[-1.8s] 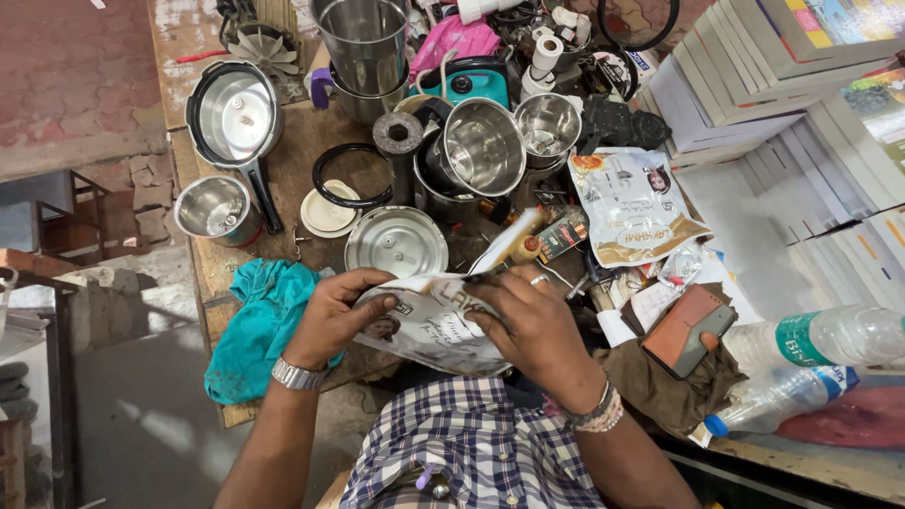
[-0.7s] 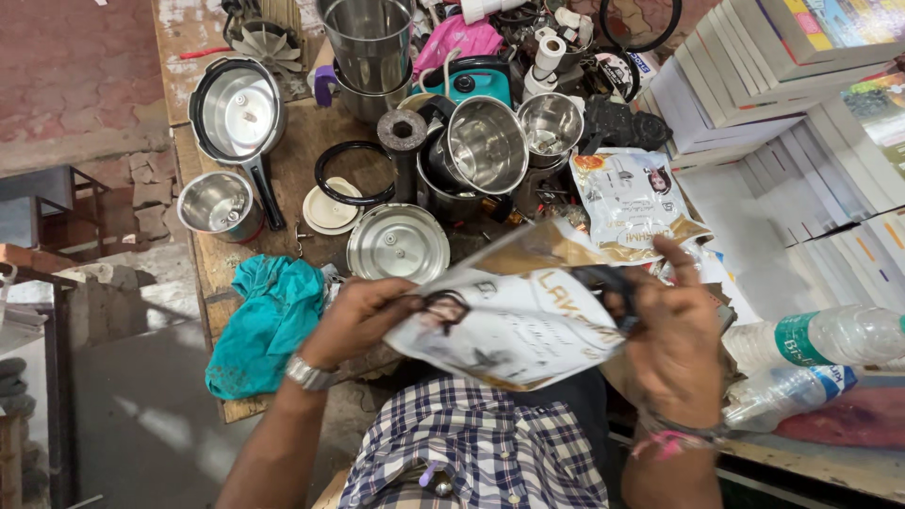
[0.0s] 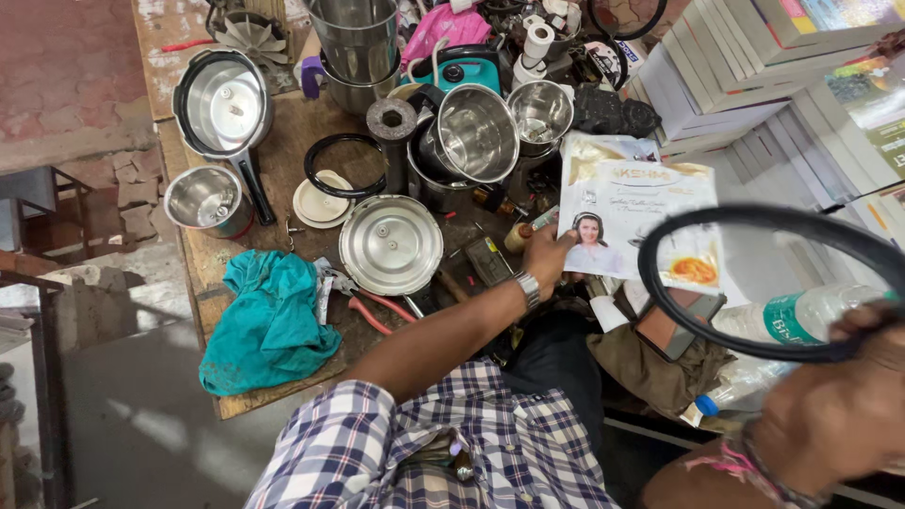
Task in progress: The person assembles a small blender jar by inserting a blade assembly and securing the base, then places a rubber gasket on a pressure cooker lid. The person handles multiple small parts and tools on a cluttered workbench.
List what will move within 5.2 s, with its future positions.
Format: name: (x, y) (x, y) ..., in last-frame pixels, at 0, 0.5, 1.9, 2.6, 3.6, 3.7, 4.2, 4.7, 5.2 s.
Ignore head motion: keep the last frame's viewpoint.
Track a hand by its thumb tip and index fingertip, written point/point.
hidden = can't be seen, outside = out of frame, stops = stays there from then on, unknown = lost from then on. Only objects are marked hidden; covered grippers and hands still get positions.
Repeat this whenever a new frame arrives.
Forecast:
black rubber gasket ring: (778, 283) (496, 239) (394, 247) (398, 245) (404, 223) (397, 226) (382, 223) (396, 236) (385, 250)
steel pressure cooker lid with black handle: (390, 245) (390, 245) (392, 247) (395, 245) (402, 224) (395, 227) (379, 224) (394, 236) (385, 250)
left hand: (576, 231)/(575, 229) (403, 305)/(392, 304) (354, 261)/(345, 244) (361, 273)/(344, 230) (398, 289)/(349, 230) (394, 285)/(350, 234) (366, 278)/(342, 230) (370, 274)/(359, 243) (349, 267)/(353, 250)
right hand: (882, 319)/outside (556, 286)/(558, 263) (434, 254)/(438, 237) (455, 259)/(449, 251) (432, 275)/(449, 234) (431, 277)/(446, 237) (425, 273)/(436, 232) (430, 266)/(448, 250) (405, 306)/(402, 303)

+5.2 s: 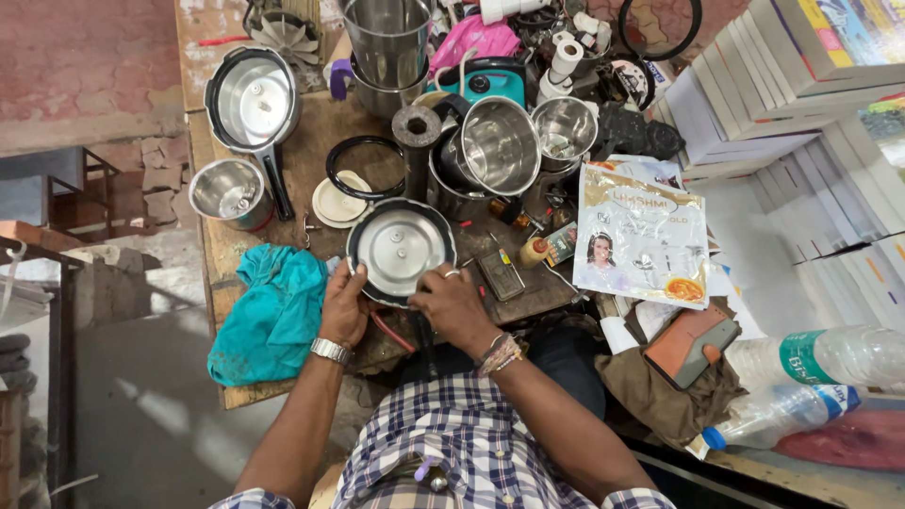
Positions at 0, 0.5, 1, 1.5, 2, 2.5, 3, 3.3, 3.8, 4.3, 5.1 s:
black rubber gasket ring: (402, 252) (413, 252) (420, 249) (415, 261) (408, 239) (463, 324) (486, 417) (476, 369) (503, 424) (471, 350) (466, 253)
steel pressure cooker lid with black handle: (402, 252) (414, 252) (420, 249) (416, 261) (398, 252) stops
left hand: (364, 266)/(370, 250) (376, 268)/(375, 239) (384, 264)/(381, 234) (370, 248)/(368, 223) (352, 244)/(355, 224) (445, 339)/(443, 306) (438, 476)/(438, 454) (452, 430)/(441, 416) (447, 471)/(496, 444) (410, 369)/(433, 320) (367, 233)/(358, 239)
right hand: (417, 309)/(414, 306) (417, 298)/(413, 293) (420, 293)/(425, 291) (403, 321)/(409, 293) (393, 281)/(401, 266) (471, 344)/(474, 329) (546, 482)/(562, 466) (523, 455)/(520, 409) (563, 491)/(576, 477) (510, 394)/(501, 360) (519, 274)/(510, 264)

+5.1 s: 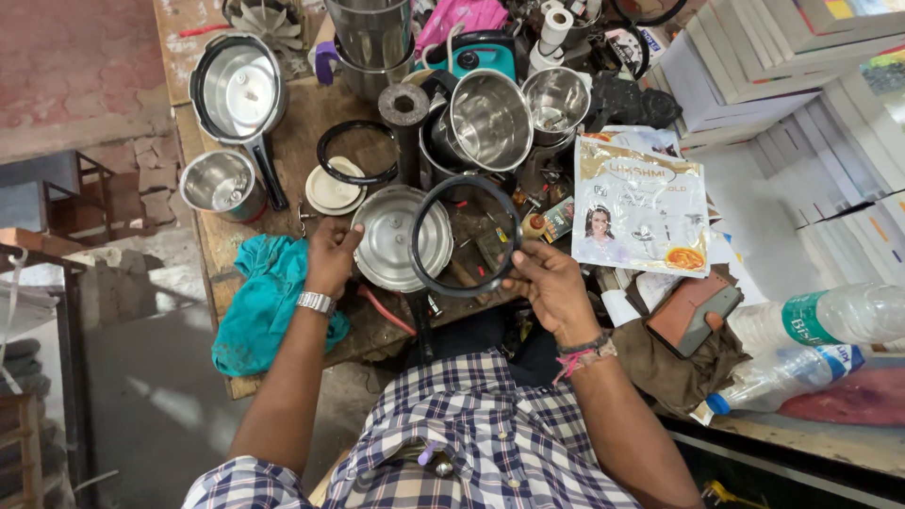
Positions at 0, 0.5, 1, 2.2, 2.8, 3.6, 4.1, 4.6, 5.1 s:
black rubber gasket ring: (465, 236) (437, 237) (425, 232) (450, 260) (428, 236) (421, 220) (421, 215) (415, 220) (383, 236)
steel pressure cooker lid with black handle: (400, 238) (399, 240) (417, 238) (451, 260) (428, 236) (421, 220) (421, 214) (416, 220) (383, 236)
left hand: (364, 221)/(356, 227) (344, 237)/(342, 240) (359, 235)/(355, 240) (415, 261)/(409, 214) (378, 228)/(383, 225) (410, 279)/(385, 232) (420, 273)/(387, 231) (400, 265)/(380, 221) (364, 265)/(347, 250)
right hand: (519, 254)/(510, 245) (501, 249)/(491, 239) (463, 292)/(447, 278) (493, 222)/(498, 222) (491, 257)/(488, 246) (470, 275)/(475, 241) (460, 265)/(468, 240) (457, 254)/(458, 248) (439, 285)/(447, 264)

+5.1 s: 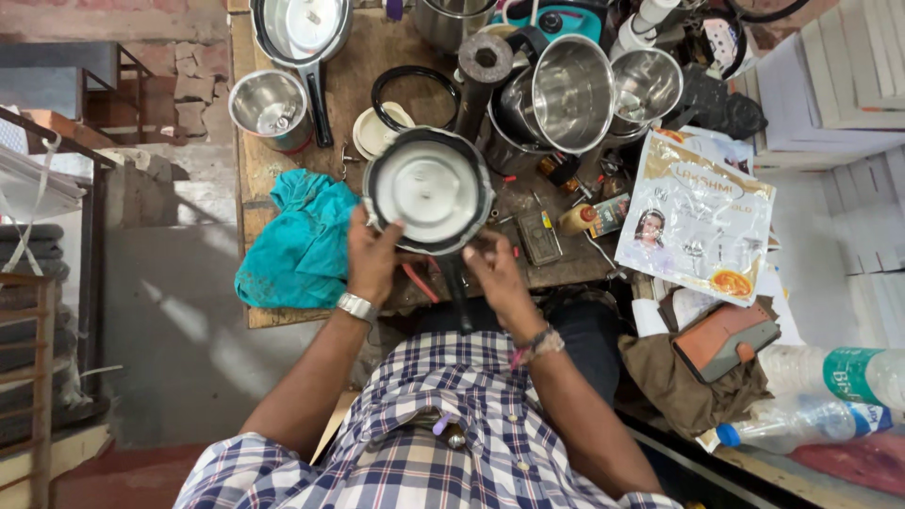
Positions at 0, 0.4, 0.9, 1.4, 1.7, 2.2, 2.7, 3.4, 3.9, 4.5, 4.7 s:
black rubber gasket ring: (428, 191) (377, 65) (387, 52) stops
steel pressure cooker lid with black handle: (428, 191) (377, 65) (387, 52) stops
teal cloth: (297, 243) (297, 243) (310, 243) (492, 217) (515, 232) (450, 198) (479, 237) (466, 212) (361, 241) (359, 233) (359, 233)
left hand: (399, 217)/(384, 197) (360, 77)/(337, 58) (331, 265)/(314, 209) (485, 243)/(482, 200) (504, 239)/(496, 197) (445, 182)/(443, 159) (455, 209)/(457, 196) (429, 211)/(440, 196) (368, 222)/(340, 218) (418, 131)/(385, 119) (387, 100)/(386, 124)
right hand: (469, 253)/(480, 233) (482, 279)/(499, 246) (588, 237)/(507, 212) (511, 202)/(466, 188) (531, 194)/(489, 188) (434, 302)/(443, 229) (444, 287)/(447, 229) (451, 268)/(452, 234) (418, 310)/(394, 290) (459, 331)/(448, 312) (477, 331)/(469, 313)

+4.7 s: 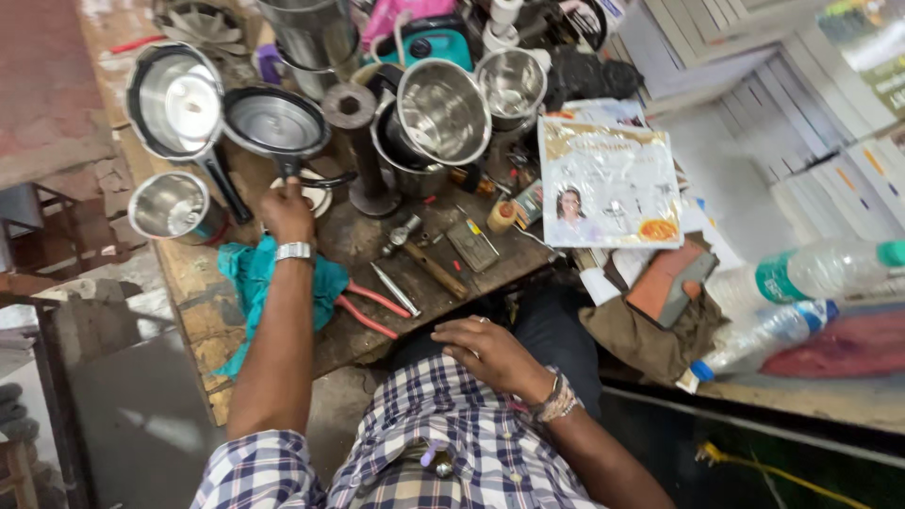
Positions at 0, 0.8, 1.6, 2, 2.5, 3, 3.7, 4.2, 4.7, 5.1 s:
white and gold Lakshmi plastic packet: (608, 182) (611, 183) (648, 162) stops
black rubber gasket ring: (276, 123) (302, 232) (382, 295) (404, 285) (419, 280) (422, 282) (430, 285) stops
steel pressure cooker lid with black handle: (276, 123) (302, 232) (377, 293) (400, 286) (415, 275) (421, 275) (429, 278) stops
black-handled screwdriver: hidden hidden hidden (581, 228) (630, 232) (612, 247) (590, 261) (500, 220) (489, 207) (485, 206)
left hand: (295, 163)/(303, 184) (200, 330)/(188, 312) (331, 290)/(301, 277) (373, 257)/(338, 240) (402, 272)/(391, 243) (414, 275)/(426, 246) (422, 278)/(437, 249) (449, 272)/(455, 231) (447, 269)/(449, 246) (443, 266)/(448, 253)
right hand: (447, 353)/(435, 338) (595, 234)/(588, 223) (570, 227)/(594, 222) (576, 238)/(598, 219) (685, 232)/(676, 205) (652, 245)/(621, 229) (618, 255)/(592, 238) (536, 197)/(514, 200) (520, 164)/(500, 174) (510, 168)/(490, 181)

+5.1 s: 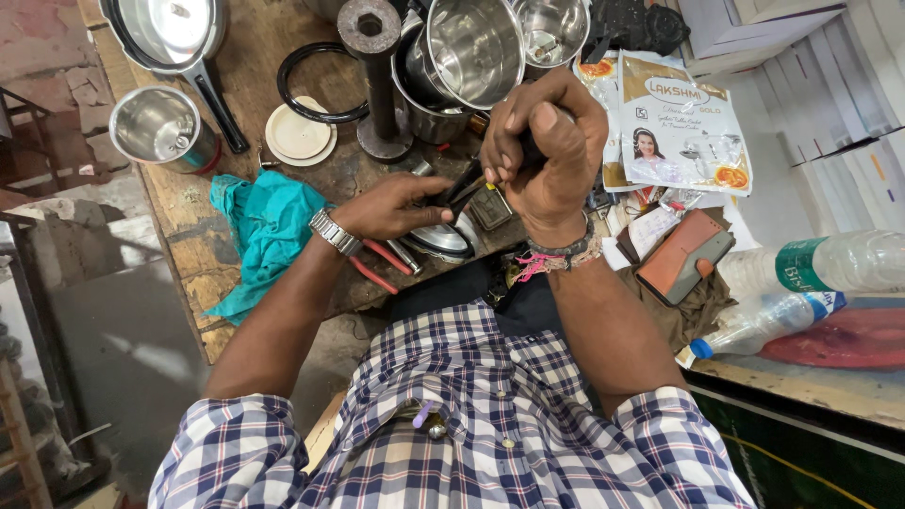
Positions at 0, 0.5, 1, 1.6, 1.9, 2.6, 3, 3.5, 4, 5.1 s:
black rubber gasket ring: (440, 242) (441, 241) (444, 245) (444, 242) (445, 244) (442, 241) (440, 234) (437, 244) (439, 247) (438, 207)
steel pressure cooker lid with black handle: (440, 235) (441, 234) (444, 238) (444, 236) (445, 238) (442, 235) (440, 228) (437, 238) (439, 241) (438, 199)
black-handled screwdriver: (515, 156) (513, 153) (499, 165) (491, 163) (497, 164) (489, 145) (485, 132) (487, 135) (493, 144) (680, 232)
left hand: (452, 218)/(457, 204) (452, 217)/(458, 201) (449, 227)/(459, 204) (447, 223)/(455, 201) (450, 224)/(454, 205) (443, 220)/(447, 200) (443, 224)/(441, 198) (444, 228)/(438, 207) (446, 235)/(447, 206) (431, 192)/(416, 172)
right hand: (551, 112)/(522, 127) (552, 118)/(511, 133) (535, 132)/(505, 152) (481, 186)/(456, 122) (462, 179)/(488, 107) (485, 110)/(481, 121) (503, 117)/(472, 132) (481, 120)/(467, 131) (482, 109)/(471, 127) (660, 214)/(659, 188)

